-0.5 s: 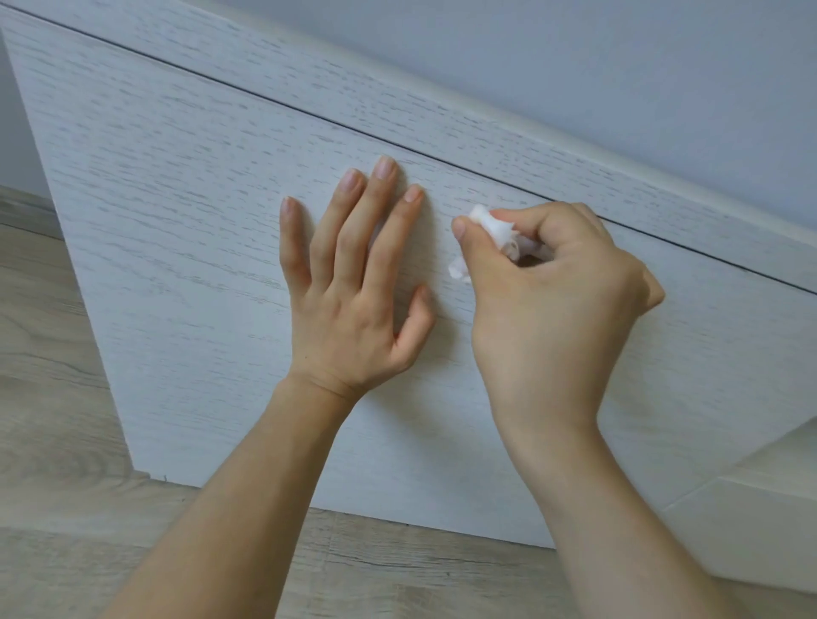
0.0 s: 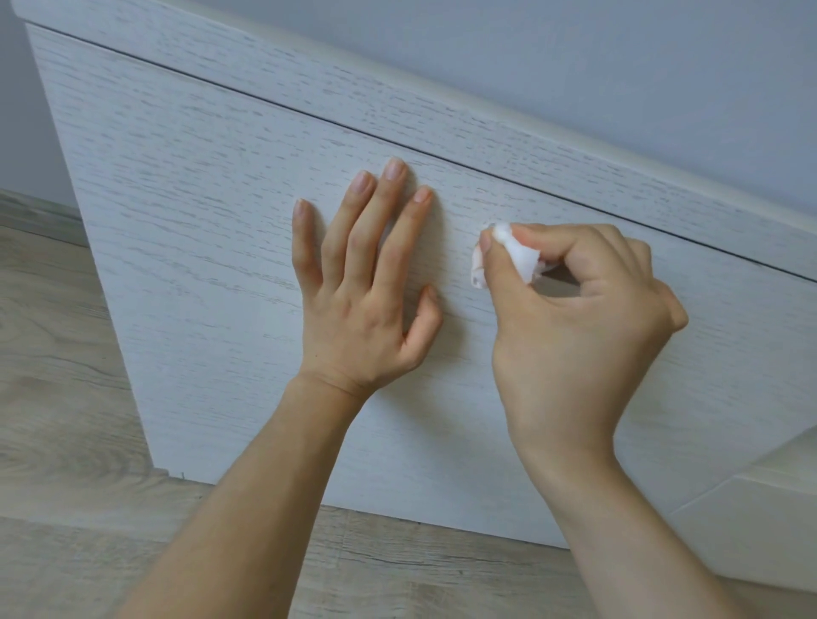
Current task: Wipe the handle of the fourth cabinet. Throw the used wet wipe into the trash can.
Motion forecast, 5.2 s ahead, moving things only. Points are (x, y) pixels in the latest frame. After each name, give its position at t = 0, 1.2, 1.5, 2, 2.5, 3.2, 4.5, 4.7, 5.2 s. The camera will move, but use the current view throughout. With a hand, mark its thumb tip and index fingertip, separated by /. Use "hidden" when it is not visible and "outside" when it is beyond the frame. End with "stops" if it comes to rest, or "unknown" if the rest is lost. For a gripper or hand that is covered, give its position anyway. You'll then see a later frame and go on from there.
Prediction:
crumpled white wet wipe: (509, 255) (683, 304) (662, 296) (679, 233) outside hidden hidden hidden outside
left hand: (427, 268)/(412, 182) (451, 287)/(458, 193) (447, 291)/(457, 194) (458, 279)/(477, 169) outside unknown
right hand: (489, 227)/(504, 242) (666, 281)/(675, 290) (656, 263)/(645, 300) (684, 187)/(698, 239) outside unknown

